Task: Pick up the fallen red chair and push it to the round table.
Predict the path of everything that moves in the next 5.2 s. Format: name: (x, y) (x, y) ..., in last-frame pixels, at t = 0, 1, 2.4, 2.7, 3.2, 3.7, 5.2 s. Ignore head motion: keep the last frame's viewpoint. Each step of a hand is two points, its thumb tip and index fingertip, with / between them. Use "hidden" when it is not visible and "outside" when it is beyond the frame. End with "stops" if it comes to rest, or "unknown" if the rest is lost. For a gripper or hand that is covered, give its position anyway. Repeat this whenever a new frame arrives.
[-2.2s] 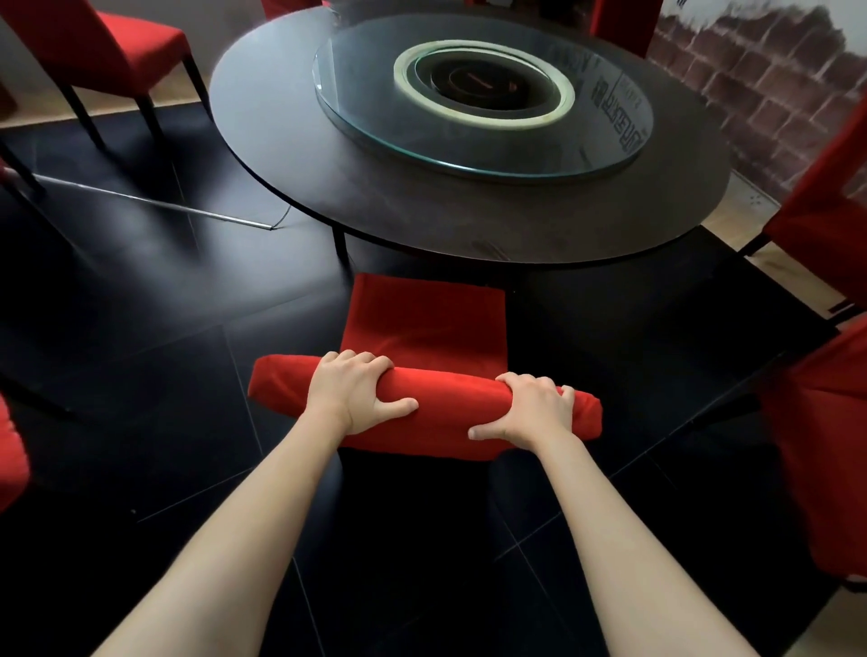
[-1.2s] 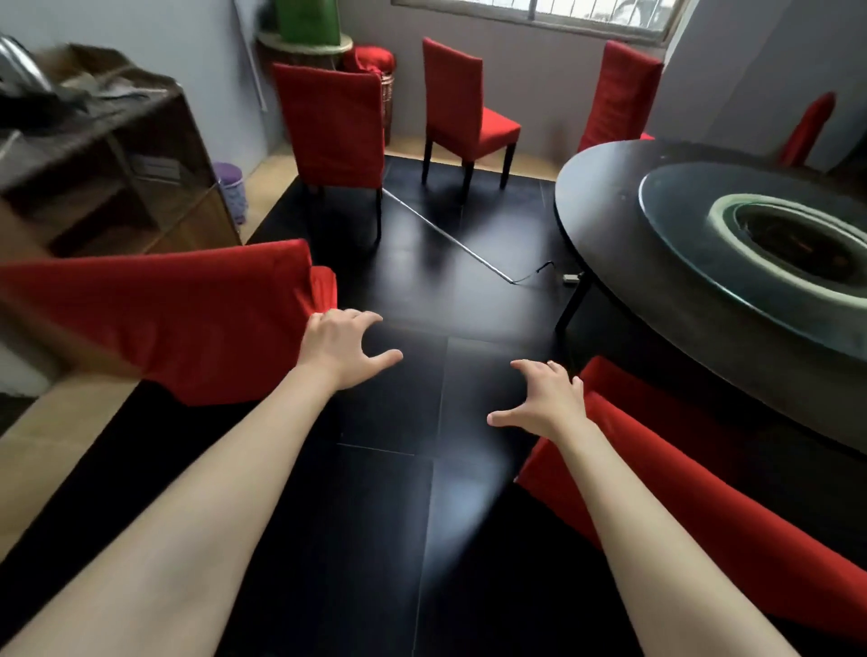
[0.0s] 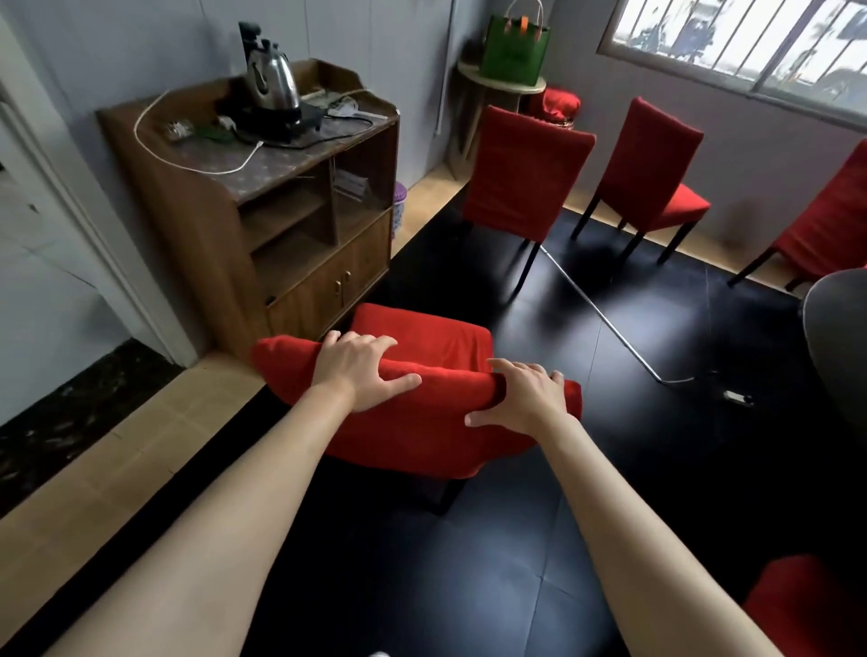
red fabric-covered chair: (417, 397) (364, 452) (244, 479) (228, 478) (253, 472) (357, 471) (589, 435)
left hand: (417, 375)/(391, 339) (350, 414)/(344, 377) (225, 438)/(267, 397) (226, 423)/(273, 390) (254, 421)/(298, 391) (367, 421)/(394, 393) (602, 393)/(578, 368)
right hand: (462, 417)/(489, 356) (372, 480)/(438, 475) (203, 517)/(277, 562) (181, 503)/(247, 558) (216, 499)/(267, 554) (342, 493)/(398, 544) (602, 456)/(657, 477)

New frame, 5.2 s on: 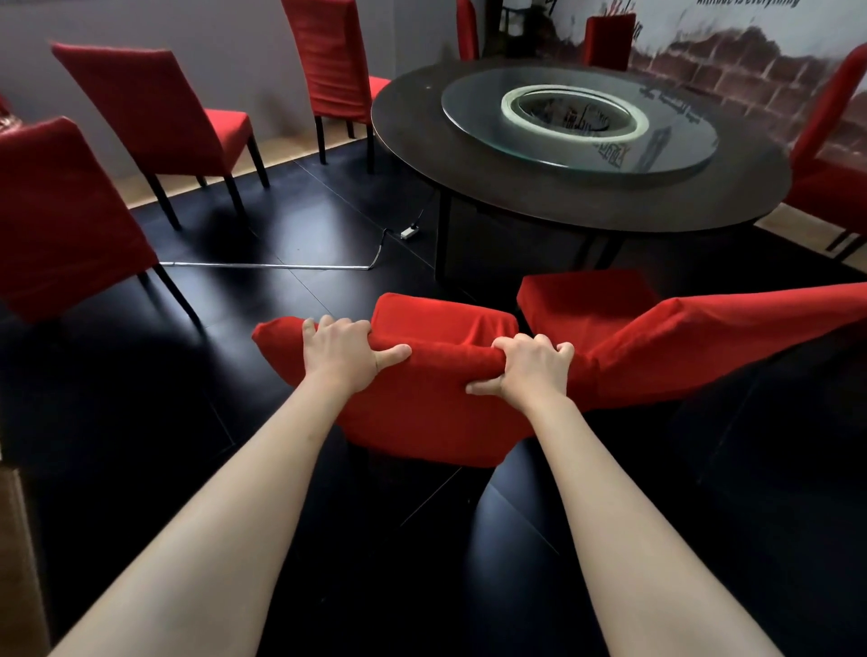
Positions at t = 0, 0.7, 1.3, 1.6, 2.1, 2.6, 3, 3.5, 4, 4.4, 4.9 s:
red fabric-covered chair: (431, 379) (424, 342) (433, 323) (440, 321) (442, 318) (429, 321) (367, 256) stops
red fabric-covered chair: (61, 224) (61, 224) (61, 224) (61, 224) (61, 224) (61, 224) (61, 224) (61, 224) (61, 224) (61, 224) (68, 242)
left hand: (406, 345)/(362, 346) (386, 271)/(361, 272) (376, 231)/(360, 233) (378, 222)/(363, 226) (383, 220)/(368, 225) (370, 227)/(357, 219) (247, 204)/(231, 183) (24, 171)/outside outside outside outside
right hand: (460, 385)/(491, 350) (431, 302)/(465, 291) (415, 266)/(452, 254) (418, 258)/(451, 248) (420, 256)/(454, 245) (411, 256)/(441, 241) (309, 208)/(328, 191) (131, 167)/(152, 154) (71, 151)/(86, 137) (33, 139)/(42, 126) (11, 149)/(14, 127)

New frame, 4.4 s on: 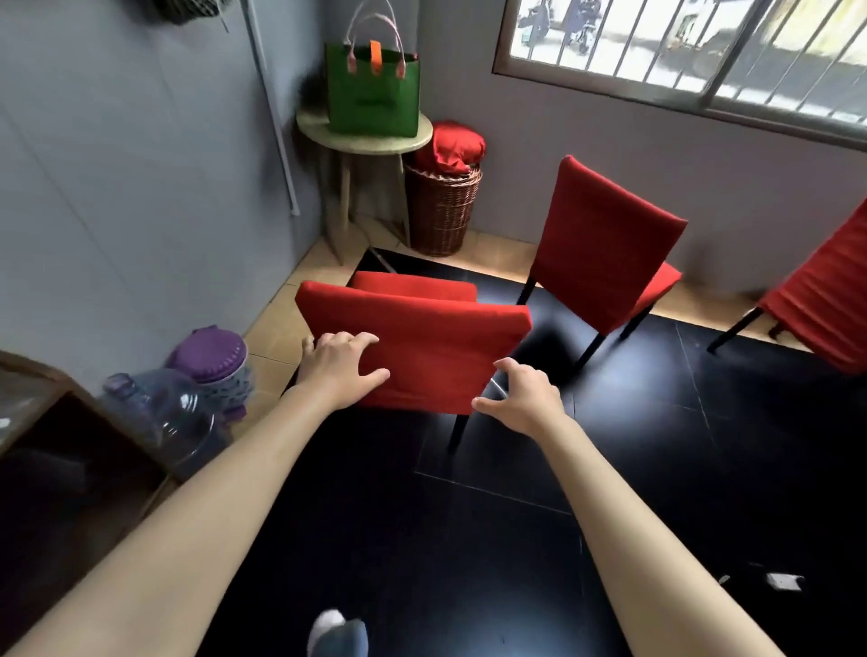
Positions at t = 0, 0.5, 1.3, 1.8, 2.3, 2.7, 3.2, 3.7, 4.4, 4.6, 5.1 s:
red fabric-covered chair: (413, 341) (414, 327) (413, 331) (415, 349) (414, 363) (413, 373) (414, 375) (410, 377) (400, 391) stops
left hand: (389, 368)/(373, 337) (394, 314)/(385, 287) (407, 318)/(390, 297) (390, 335)/(383, 312) (364, 346)/(367, 319) (352, 349)/(361, 322) (346, 347)/(360, 322) (343, 349)/(358, 325) (311, 351)/(343, 329) stops
right hand: (472, 398)/(496, 364) (443, 335)/(467, 300) (438, 335)/(454, 305) (421, 358)/(447, 331) (386, 376)/(428, 360) (370, 381)/(417, 372) (364, 380)/(414, 371) (359, 379)/(407, 382) (316, 387)/(369, 399) (317, 392)/(372, 397) (314, 389)/(378, 396)

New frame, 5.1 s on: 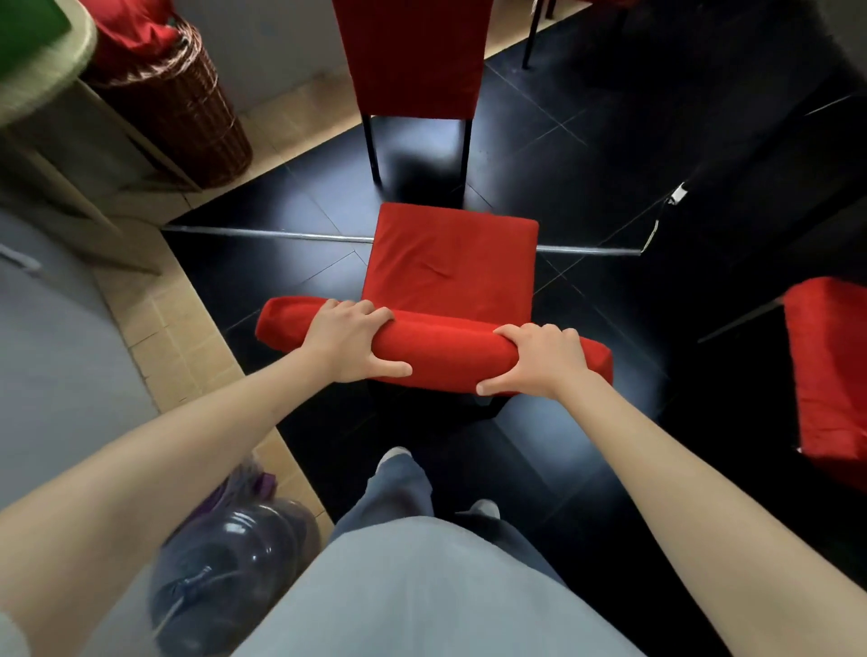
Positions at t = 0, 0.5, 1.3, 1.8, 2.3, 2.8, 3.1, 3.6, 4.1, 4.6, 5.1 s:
red fabric-covered chair: (440, 318) (432, 311) (422, 320) (464, 312) (475, 294) (463, 305) (445, 316) (439, 307) (476, 280) (530, 244) (581, 211)
left hand: (413, 367)/(386, 319) (410, 367)/(392, 320) (402, 375)/(393, 325) (420, 346)/(430, 295) (426, 329)/(442, 281) (415, 333)/(435, 289) (391, 338)/(427, 295) (390, 322)/(429, 284) (427, 287)/(459, 253) (485, 251)/(506, 223) (543, 214)/(557, 191)
right hand: (472, 385)/(492, 333) (467, 382)/(496, 334) (456, 393)/(498, 361) (463, 383)/(515, 368) (469, 364)/(528, 351) (453, 373)/(515, 365) (422, 385)/(487, 386) (418, 369)/(486, 374) (451, 327)/(517, 339) (511, 288)/(570, 303) (570, 247)/(622, 264)

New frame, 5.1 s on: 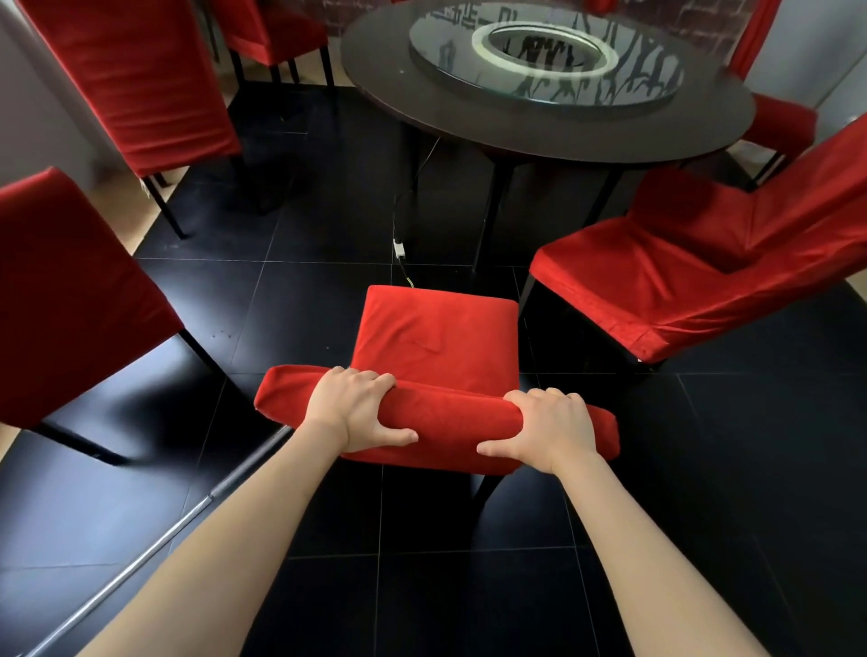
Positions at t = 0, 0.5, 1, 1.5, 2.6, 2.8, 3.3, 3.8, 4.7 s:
red fabric-covered chair: (438, 390) (440, 366) (440, 362) (437, 359) (436, 343) (431, 334) (427, 328) (432, 332) (432, 335)
left hand: (419, 433)/(390, 383) (428, 378)/(399, 340) (442, 376)/(405, 340) (442, 387)/(398, 352) (438, 354)/(399, 321) (433, 337)/(396, 306) (429, 311)/(392, 289) (432, 313)/(396, 294) (399, 277)/(368, 264)
right hand: (475, 441)/(503, 396) (480, 384)/(503, 349) (495, 380)/(516, 347) (498, 394)/(518, 359) (494, 358)/(522, 337) (487, 341)/(513, 321) (476, 314)/(502, 299) (478, 319)/(505, 300) (470, 301)/(479, 269)

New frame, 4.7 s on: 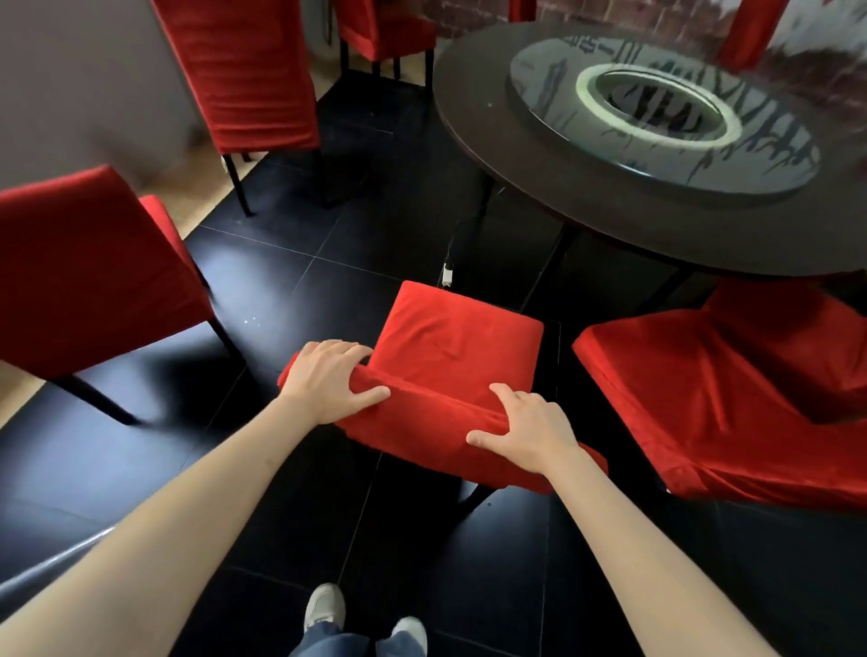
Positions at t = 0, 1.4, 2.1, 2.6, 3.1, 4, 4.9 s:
red fabric-covered chair: (444, 393) (408, 308) stops
red fabric-covered chair: (95, 278) (95, 278) (95, 280) (101, 282) (113, 288) (127, 311) (130, 288)
left hand: (388, 388)/(368, 350) outside outside outside outside outside outside
right hand: (463, 433)/(491, 383) (23, 266)/(46, 220) (22, 216)/(40, 177) (18, 226)/(56, 194) outside/(56, 215) outside/(17, 282) outside/(21, 251)

